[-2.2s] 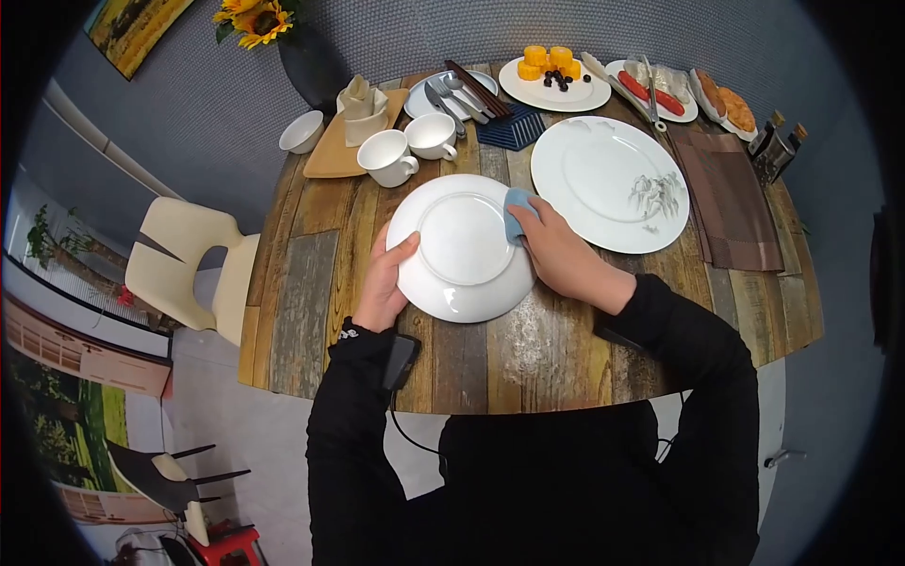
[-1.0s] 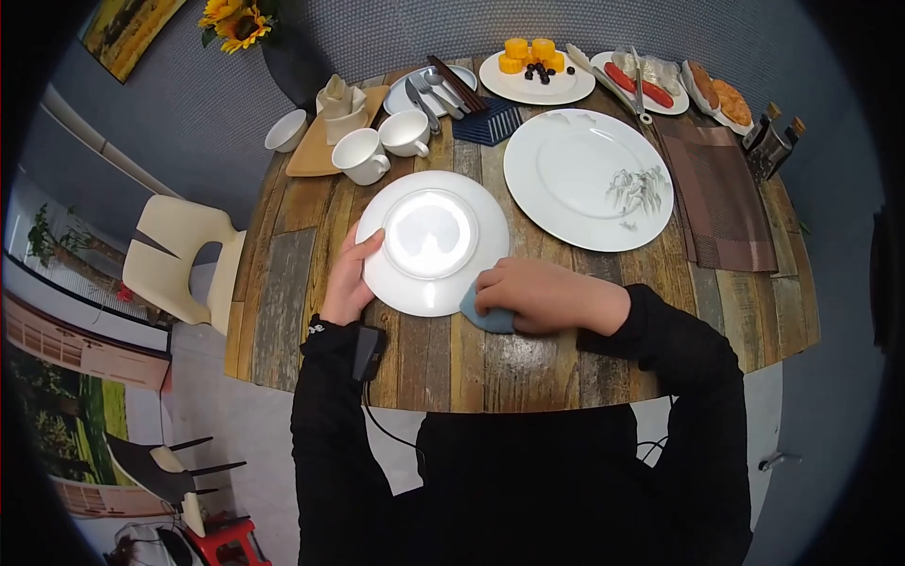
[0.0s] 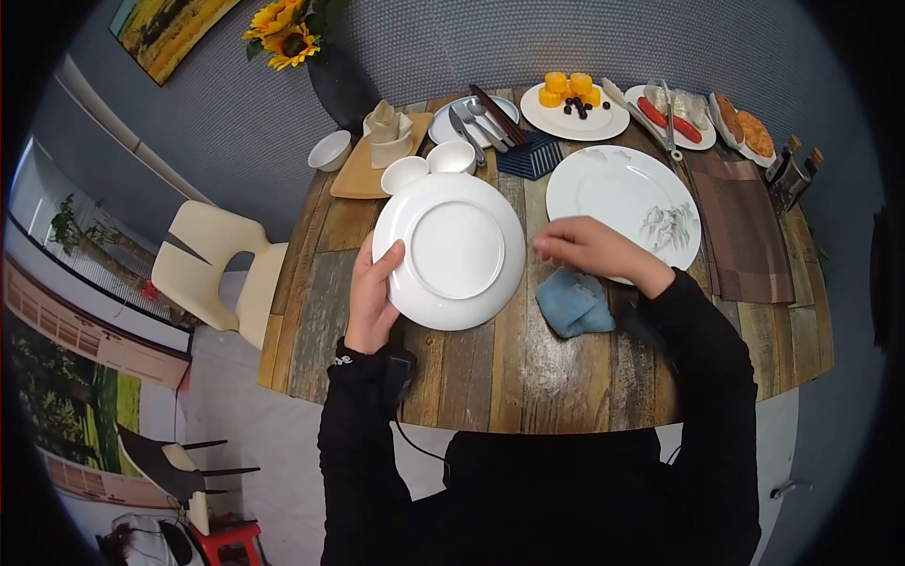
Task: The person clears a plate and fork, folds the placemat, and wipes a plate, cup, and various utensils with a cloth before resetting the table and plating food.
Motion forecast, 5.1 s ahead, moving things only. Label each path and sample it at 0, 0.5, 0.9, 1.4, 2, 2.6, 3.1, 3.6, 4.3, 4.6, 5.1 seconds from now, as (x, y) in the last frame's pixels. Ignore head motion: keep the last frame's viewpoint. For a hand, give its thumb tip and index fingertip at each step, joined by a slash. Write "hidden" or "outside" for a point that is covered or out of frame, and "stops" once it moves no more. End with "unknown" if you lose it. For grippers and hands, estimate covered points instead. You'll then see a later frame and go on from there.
small white patterned plate: (450, 252) (446, 253) (397, 290) (358, 277) (344, 263) stops
blue cleaning cloth: (573, 303) (573, 303) (573, 303) (573, 303) (573, 303) (573, 303) (552, 320) (557, 325) (603, 263) (600, 289) (596, 285)
left hand: (401, 243)/(403, 223) (415, 287)/(413, 253) (382, 336)/(406, 315) (360, 330)/(381, 301) (352, 311)/(369, 283) (412, 274)/(417, 259) (543, 238)/(531, 243) (554, 316)/(536, 299) (591, 265)/(594, 248) (582, 274)/(592, 269) (579, 280)/(590, 282)
right hand: (541, 250)/(544, 254) (514, 186)/(501, 223) (460, 264)/(458, 269) (405, 266)/(399, 264) (389, 251)/(387, 249) (506, 219)/(498, 214) (580, 347)/(562, 318) (593, 329)/(583, 304) (619, 276)/(607, 264) (628, 277)/(610, 272) (623, 266)/(605, 253)

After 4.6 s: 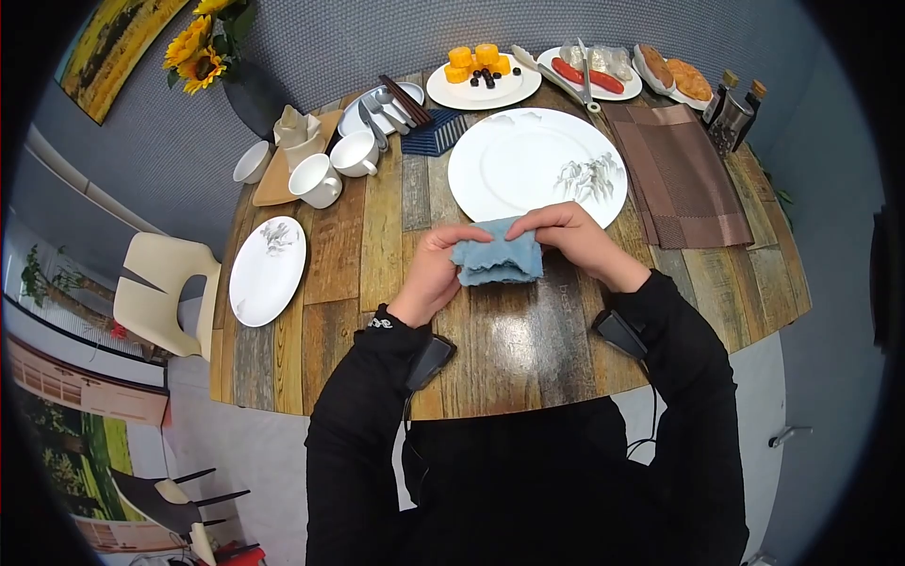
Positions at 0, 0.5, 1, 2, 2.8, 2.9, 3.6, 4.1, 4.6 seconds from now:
large white patterned plate: (537, 171) (537, 171) (537, 171) (524, 193) (469, 226) (467, 228) (461, 238) stops
blue cleaning cloth: (498, 253) (492, 249) (556, 187) (603, 171) (556, 205) (556, 208) (515, 168) (439, 264) (446, 190)
left hand: (479, 240)/(488, 233) (477, 248)/(486, 247) (463, 227)/(462, 202) (439, 197)/(443, 201) (405, 243)/(391, 209) (403, 245)/(390, 211) (391, 248)/(386, 215) stops
right hand: (533, 236)/(509, 234) (516, 224)/(503, 215) (562, 185)/(553, 177) (607, 160)/(603, 164) (558, 195)/(557, 197) (557, 197)/(556, 198) (526, 169)/(521, 148) (469, 265)/(436, 260) (469, 209)/(440, 195)

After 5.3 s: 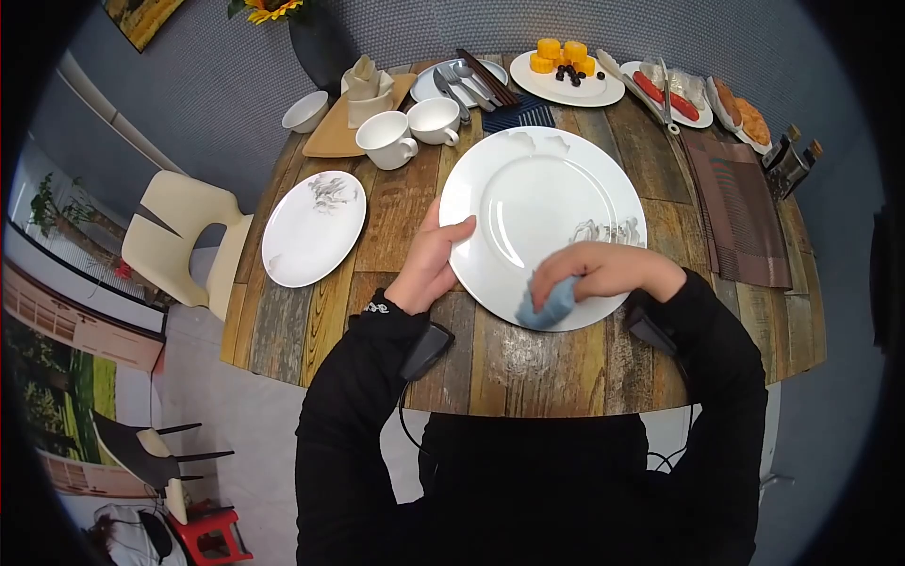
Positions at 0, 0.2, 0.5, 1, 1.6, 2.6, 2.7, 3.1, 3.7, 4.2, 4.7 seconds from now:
blue cleaning cloth: (547, 301) (593, 334) (542, 165) (471, 178) (521, 308) (459, 218) (462, 239) (526, 318) (540, 164) (577, 289) (560, 174)
left hand: (474, 219)/(468, 189) (475, 220)/(468, 188) (477, 221)/(470, 187) (462, 202)/(473, 185) (455, 195)/(474, 186) (424, 184)/(475, 187) (417, 184)/(473, 187) (471, 208)/(473, 189) stops
right hand: (575, 294)/(542, 303) (614, 316)/(578, 329) (559, 176)/(538, 153) (497, 188)/(466, 164) (558, 306)/(515, 317) (495, 225)/(449, 213) (499, 241)/(453, 235) (563, 317)/(523, 333) (570, 178)/(532, 153) (614, 284)/(569, 292) (591, 183)/(561, 168)

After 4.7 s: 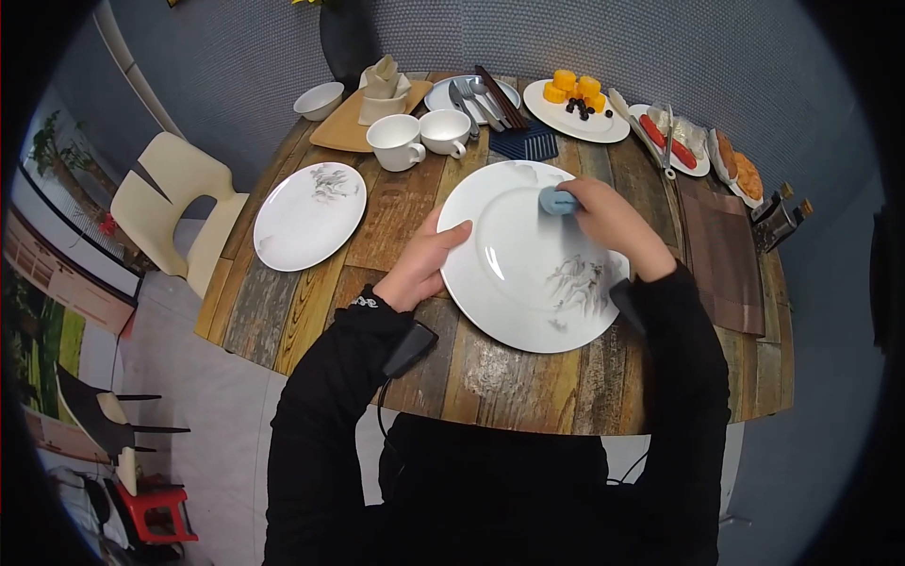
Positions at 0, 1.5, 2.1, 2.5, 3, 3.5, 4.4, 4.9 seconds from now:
blue cleaning cloth: (559, 201) (468, 211) (583, 202) (626, 239) (584, 217) (601, 324) (579, 289) (560, 365)
right hand: (586, 214)/(560, 196) (498, 226)/(459, 197) (597, 224)/(583, 185) (645, 252)/(618, 226) (609, 235)/(579, 216) (625, 323)/(597, 319) (602, 291)/(574, 281) (593, 361)/(555, 363)

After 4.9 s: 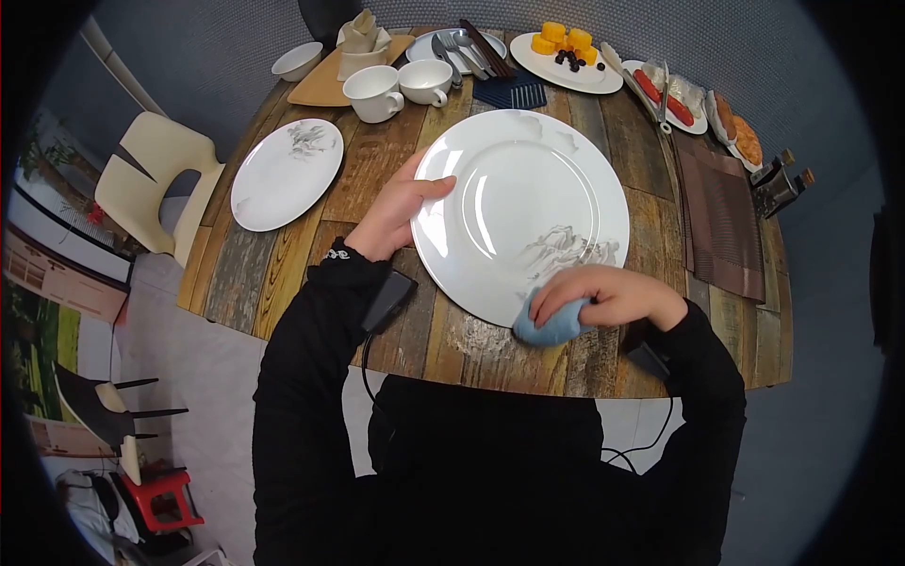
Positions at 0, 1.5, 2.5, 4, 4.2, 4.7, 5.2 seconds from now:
large white patterned plate: (519, 216) (513, 193) (519, 195) (527, 192) (527, 192) (522, 192) (528, 187)
blue cleaning cloth: (550, 320) (594, 226) (570, 309) (666, 207) stops
left hand: (453, 181)/(453, 150) (445, 171)/(442, 142) (448, 172)/(444, 144) (438, 167)/(446, 152) (437, 169)/(446, 156) (434, 168)/(444, 150) (410, 147)/(443, 145)
right hand: (586, 316)/(545, 317) (625, 243)/(589, 214) (602, 310)/(561, 309) (594, 284)/(584, 237) (601, 276)/(586, 231) (603, 251)/(585, 218) (610, 238)/(596, 213)

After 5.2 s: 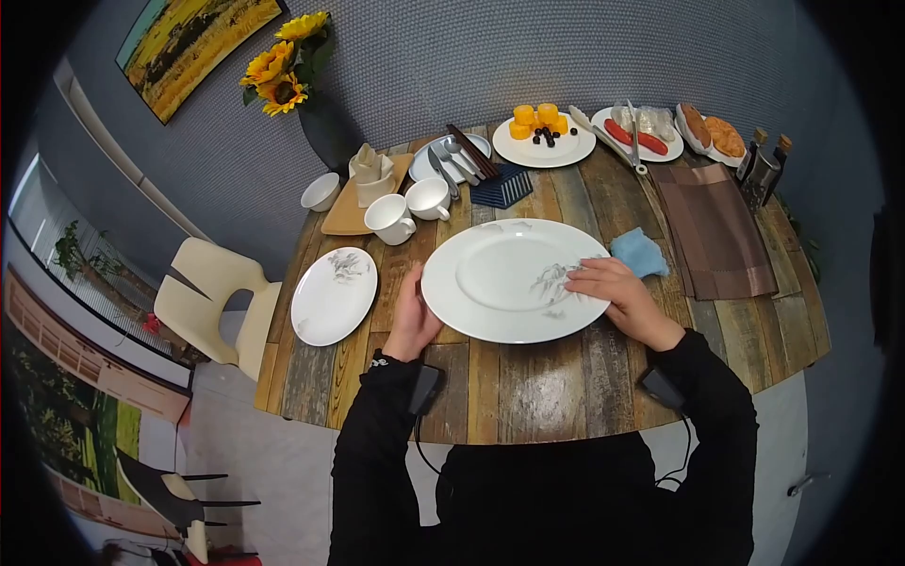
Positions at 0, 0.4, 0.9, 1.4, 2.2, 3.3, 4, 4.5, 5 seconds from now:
large white patterned plate: (518, 279) (517, 277) (523, 273) (534, 227) (525, 288) (524, 310) (523, 314) stops
blue cleaning cloth: (638, 253) (638, 253) (638, 253) (638, 253) (638, 253) (638, 253) (622, 254) (622, 235) (499, 270)
left hand: (423, 268)/(449, 259) (428, 269)/(440, 255) (446, 254)/(451, 239) (426, 241)/(432, 230) (439, 265)/(454, 260) (453, 278)/(462, 273) (454, 283)/(462, 277) stops
right hand: (593, 299)/(573, 284) (596, 296)/(578, 286) (609, 286)/(593, 276) (630, 251)/(610, 235) (597, 285)/(590, 270) (605, 281)/(620, 291) (633, 274)/(622, 247) (629, 249)/(617, 226) (523, 287)/(498, 268)

